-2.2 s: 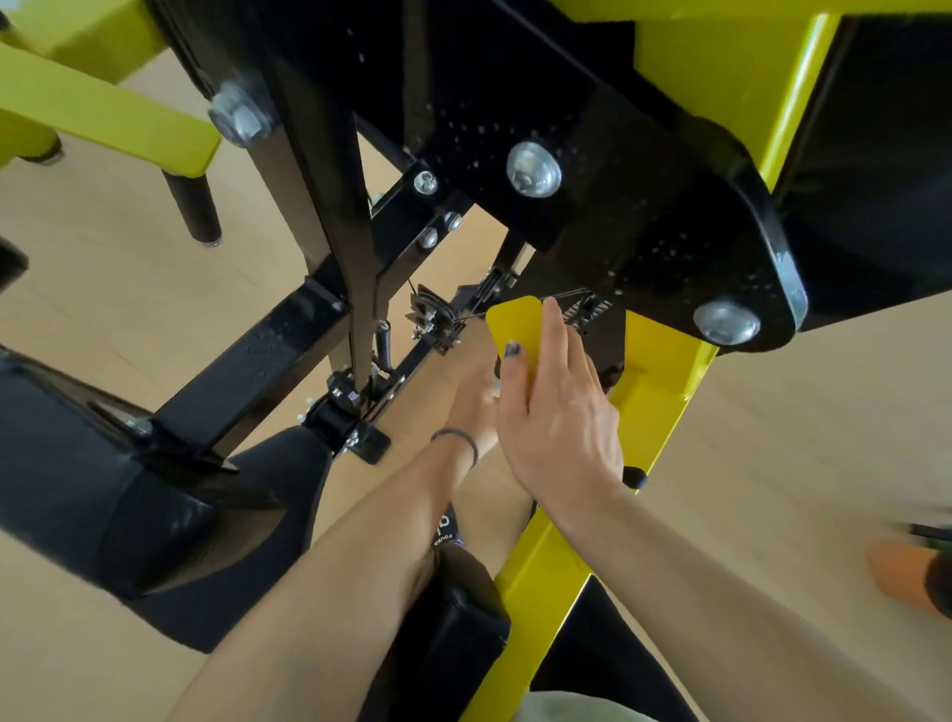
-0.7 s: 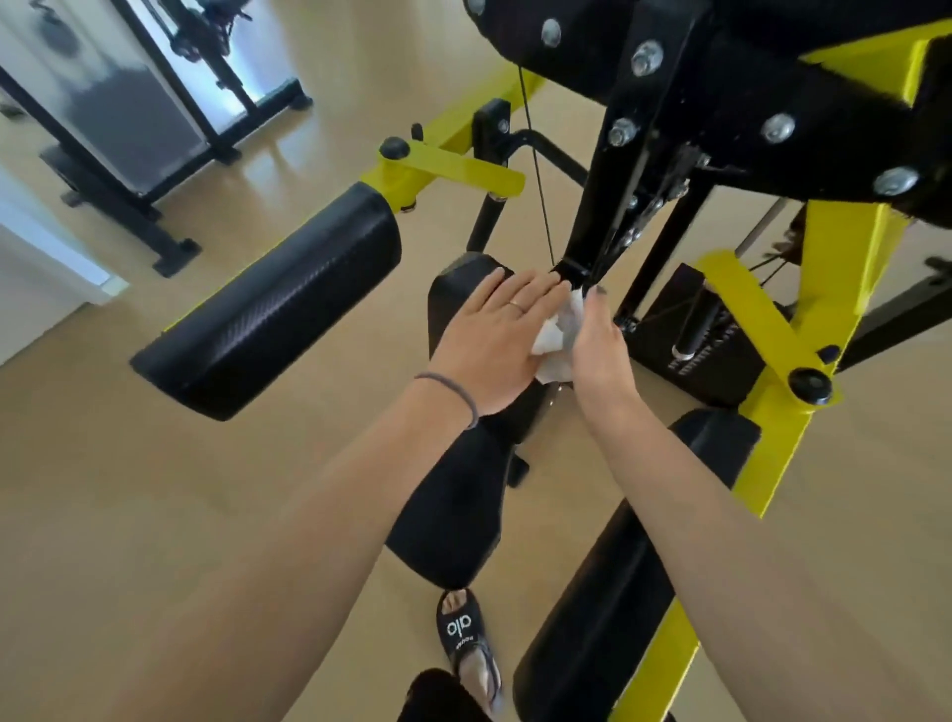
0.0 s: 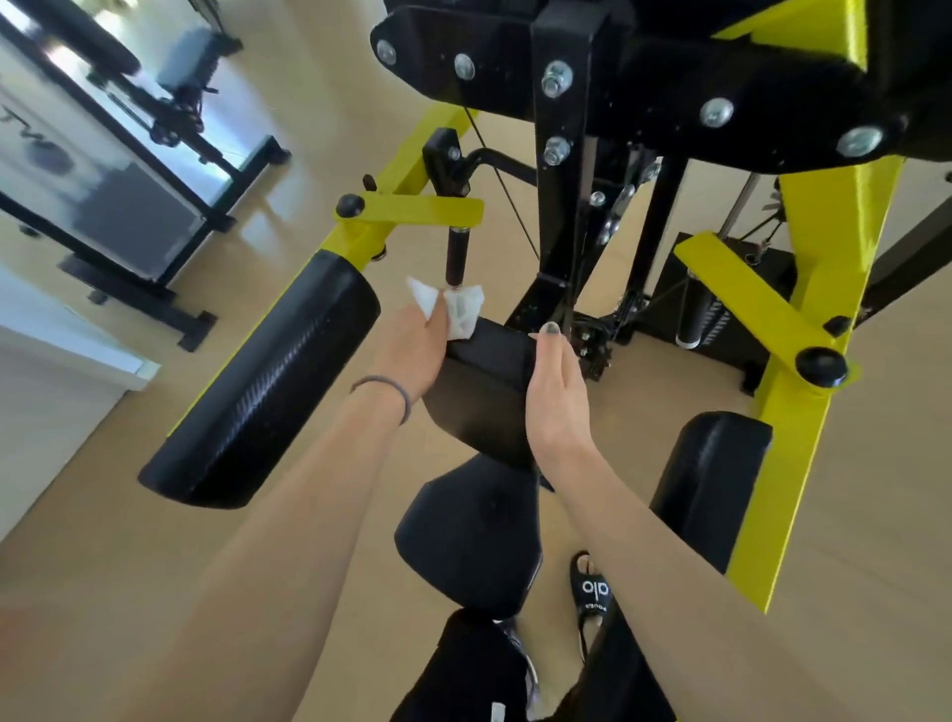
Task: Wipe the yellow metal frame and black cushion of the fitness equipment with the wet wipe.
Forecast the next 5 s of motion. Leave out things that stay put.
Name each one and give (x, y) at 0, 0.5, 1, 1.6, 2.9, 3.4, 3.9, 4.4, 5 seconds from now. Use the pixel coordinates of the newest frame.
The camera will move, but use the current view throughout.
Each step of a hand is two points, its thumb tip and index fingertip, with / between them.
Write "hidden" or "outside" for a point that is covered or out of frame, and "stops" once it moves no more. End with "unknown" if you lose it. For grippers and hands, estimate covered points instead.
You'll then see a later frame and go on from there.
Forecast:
white wet wipe: (454, 307) (421, 303) (420, 323) (419, 324) (436, 376) (441, 361) (448, 366) (459, 394) (447, 405)
left hand: (439, 294)/(442, 319) (418, 294)/(434, 306) (424, 313)/(424, 312) (411, 309)/(424, 325) (430, 376)/(432, 376) (447, 360)/(445, 359) (445, 359)/(446, 366) (453, 394)/(456, 390) (440, 407)/(446, 405)
right hand: (554, 326)/(518, 359) (548, 334)/(521, 369) (551, 338)/(525, 374) (554, 343)/(527, 372) (550, 345)/(521, 371) (544, 339)/(522, 367) (546, 340)/(519, 367) (550, 337)/(523, 344) (554, 343)/(529, 359)

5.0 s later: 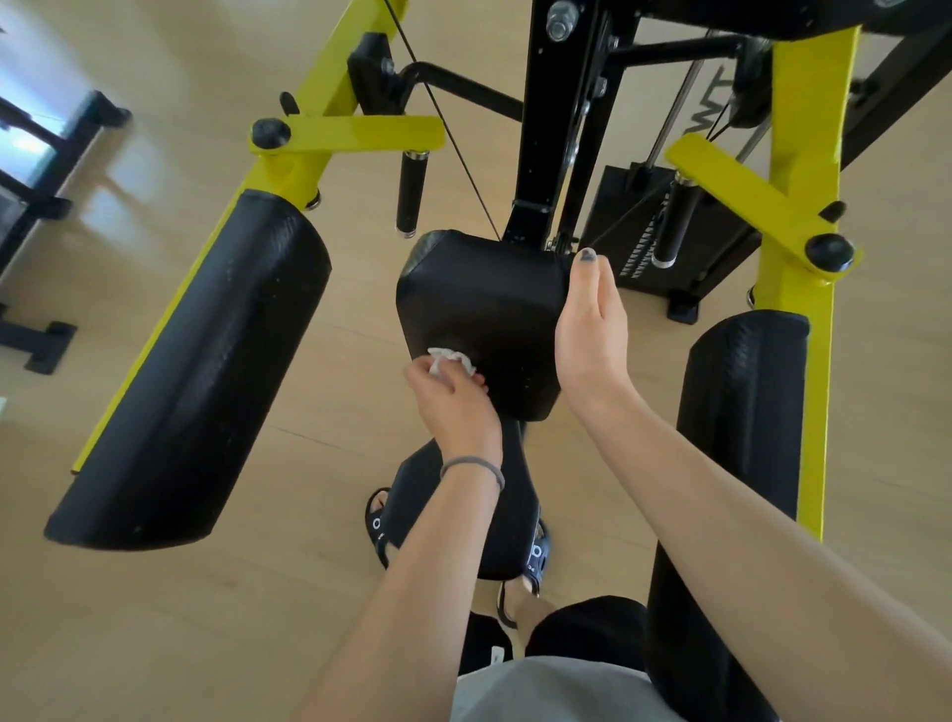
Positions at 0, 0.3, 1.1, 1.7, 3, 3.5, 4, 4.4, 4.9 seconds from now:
white wet wipe: (449, 360) (498, 403) (505, 379) (537, 305) (570, 348) (541, 393) (452, 403) (420, 396) (497, 422)
left hand: (442, 365)/(446, 361) (499, 410)/(508, 407) (501, 372)/(504, 366) (530, 298)/(525, 299) (566, 342)/(570, 354) (549, 402)/(552, 392) (447, 398)/(452, 387) (428, 374)/(436, 374) (489, 411)/(515, 409)
right hand: (590, 258)/(555, 284) (589, 260)/(567, 277) (592, 252)/(570, 254) (598, 252)/(544, 287) (591, 241)/(563, 266) (583, 250)/(567, 261) (592, 256)/(580, 265) stops

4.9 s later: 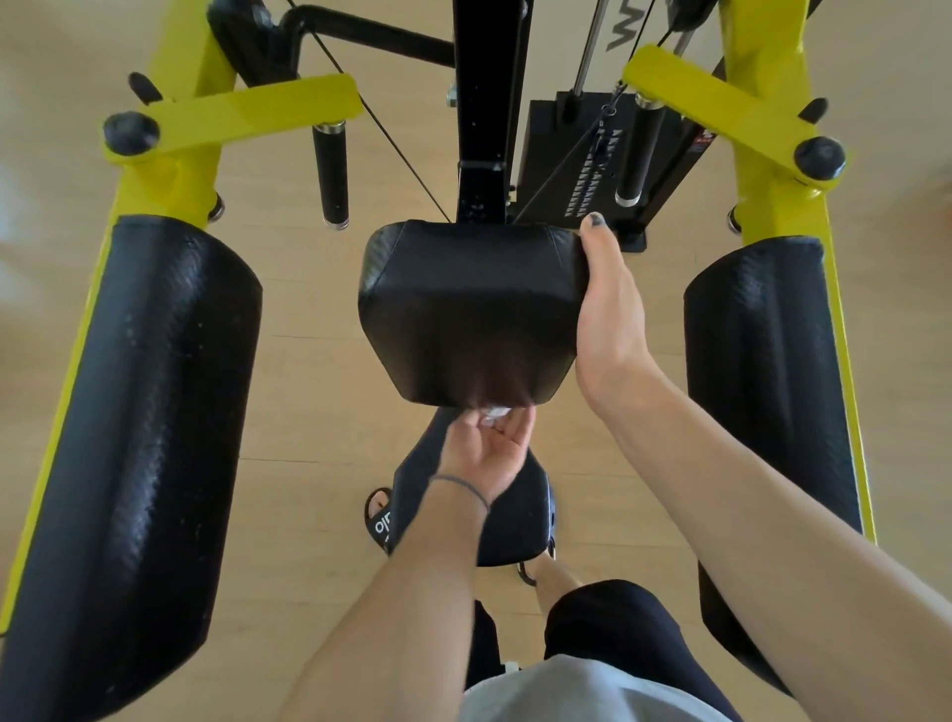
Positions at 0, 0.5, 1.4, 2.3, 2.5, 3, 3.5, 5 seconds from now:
white wet wipe: (495, 414) (469, 413) (440, 233) (479, 240) (467, 195) (475, 208) (468, 170) (457, 116)
left hand: (484, 405)/(510, 395) (485, 413)/(491, 401) (402, 229)/(453, 211) (486, 254)/(477, 248) (466, 185)/(454, 185) (477, 204)/(463, 209) (478, 232)/(463, 217) (451, 112)/(447, 63)
right hand: (583, 219)/(555, 228) (581, 212)/(549, 228) (576, 221)/(543, 248) (545, 191)/(515, 221) (530, 189)/(499, 203) (499, 239)/(468, 219) (486, 196)/(469, 171) (523, 147)/(479, 116)

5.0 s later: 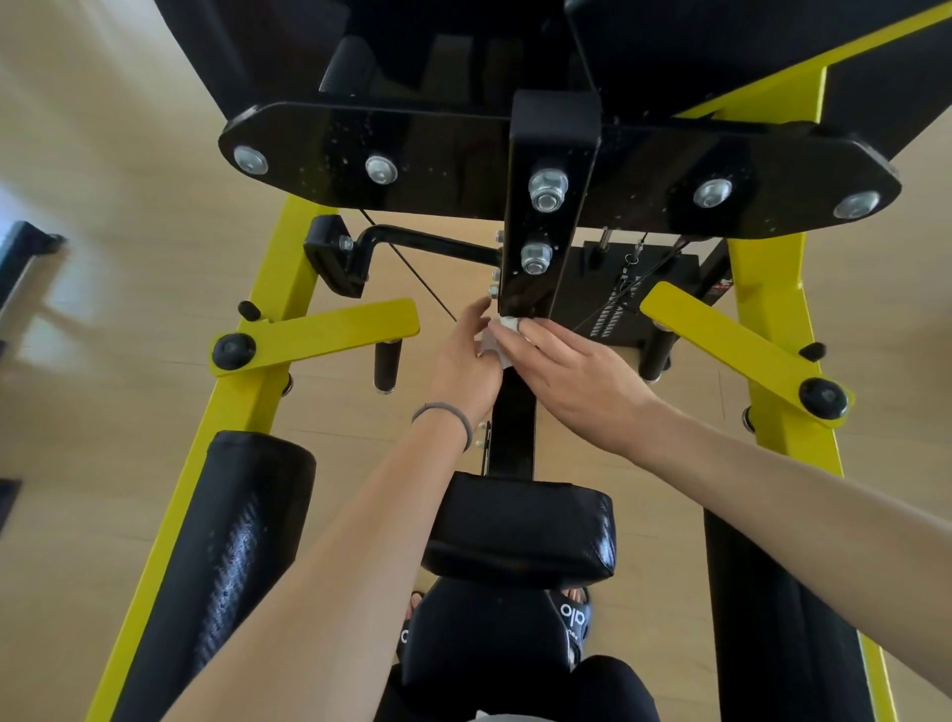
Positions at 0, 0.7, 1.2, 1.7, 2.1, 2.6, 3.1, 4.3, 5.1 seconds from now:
white wet wipe: (498, 341) (584, 279) (563, 245) (542, 229) (545, 295) (585, 252) (602, 178) (630, 155) (614, 199)
left hand: (494, 340)/(493, 299) (514, 302)/(511, 273) (508, 299)/(516, 278) (503, 305)/(519, 285) (503, 311)/(516, 280) (505, 299)/(518, 281) (510, 294)/(520, 281) (580, 61)/(593, 65) (578, 58)/(591, 66)
right hand: (554, 373)/(516, 339) (609, 342)/(592, 270) (580, 307)/(555, 243) (564, 298)/(532, 242) (583, 347)/(545, 295) (604, 320)/(568, 258) (597, 276)/(610, 169) (637, 259)/(610, 185) (629, 279)/(599, 220)

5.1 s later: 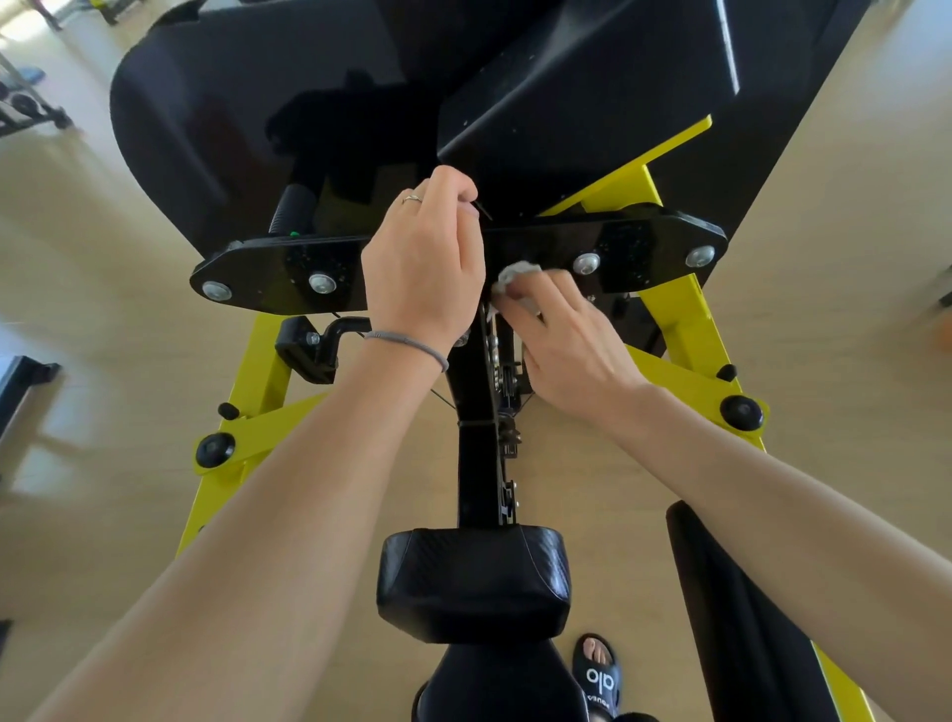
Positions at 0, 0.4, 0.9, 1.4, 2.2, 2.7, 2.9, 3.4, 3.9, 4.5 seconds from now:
white wet wipe: (516, 275) (538, 297) (548, 284) (608, 286) (654, 294) (715, 250) (729, 250) (676, 119) (559, 151) (516, 185)
left hand: (443, 193)/(463, 191) (442, 194)/(465, 193) (443, 197)/(465, 195) (484, 208)/(487, 219) (485, 206)/(491, 200) (484, 204)/(490, 197) (487, 203)/(490, 197) (481, 203)/(490, 197) (476, 203)/(483, 203) (471, 194)/(482, 205)
right hand: (544, 336)/(508, 294) (553, 348)/(529, 306) (569, 334)/(555, 281) (605, 331)/(607, 285) (650, 323)/(656, 284) (697, 286)/(713, 249) (695, 292)/(720, 248) (692, 224)/(682, 132) (571, 224)/(565, 168) (519, 211)/(496, 229)

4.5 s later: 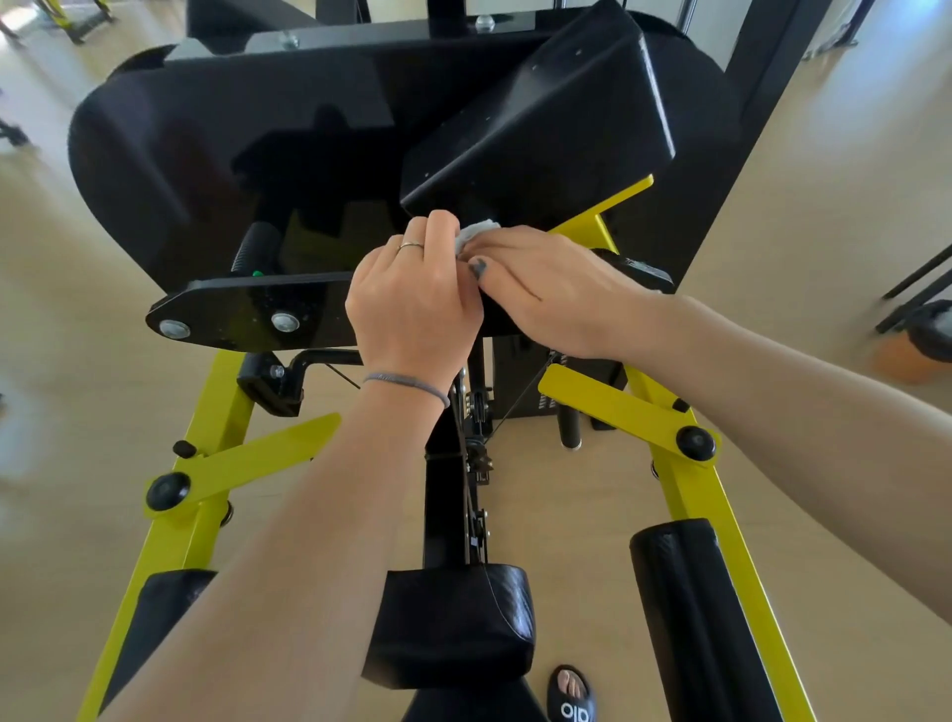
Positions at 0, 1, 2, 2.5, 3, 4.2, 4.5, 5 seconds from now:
white wet wipe: (476, 234) (544, 111) (441, 85) (436, 64) (470, 67) (630, 217) (620, 220) (520, 239)
left hand: (433, 242)/(445, 251) (427, 258)/(438, 239) (433, 258)/(421, 242) (431, 255)/(419, 248) (430, 259)/(418, 255) (427, 258)/(423, 256) (429, 257)/(423, 252) (532, 260)/(515, 207)
right hand: (479, 259)/(458, 273) (538, 195)/(537, 115) (437, 115)/(471, 140) (408, 97)/(429, 101) (450, 115)/(483, 154) (670, 177)/(642, 176) (656, 186)/(637, 183) (574, 234)/(526, 238)

